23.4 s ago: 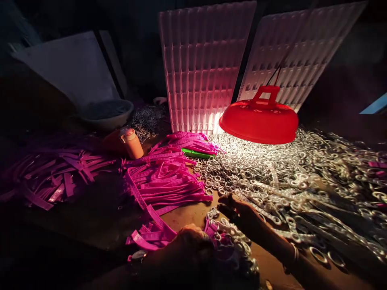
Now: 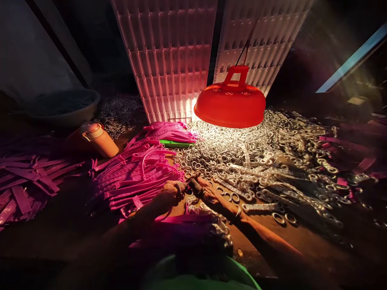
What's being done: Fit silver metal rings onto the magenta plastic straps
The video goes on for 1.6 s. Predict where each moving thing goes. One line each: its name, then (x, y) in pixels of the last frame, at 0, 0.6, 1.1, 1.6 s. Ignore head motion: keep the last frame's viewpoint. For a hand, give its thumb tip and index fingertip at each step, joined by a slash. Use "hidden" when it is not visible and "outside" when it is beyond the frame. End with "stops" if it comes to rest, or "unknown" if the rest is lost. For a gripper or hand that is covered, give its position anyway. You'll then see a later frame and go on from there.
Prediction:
magenta plastic strap: (151, 216) (167, 220) (168, 220) (163, 219)
left hand: (188, 189)/(187, 192) (202, 233)/(196, 252) (199, 232)/(194, 249) (204, 240)/(198, 251)
right hand: (193, 186)/(192, 191) (198, 250)/(196, 229) (197, 253)/(194, 241) (227, 206)/(225, 210)

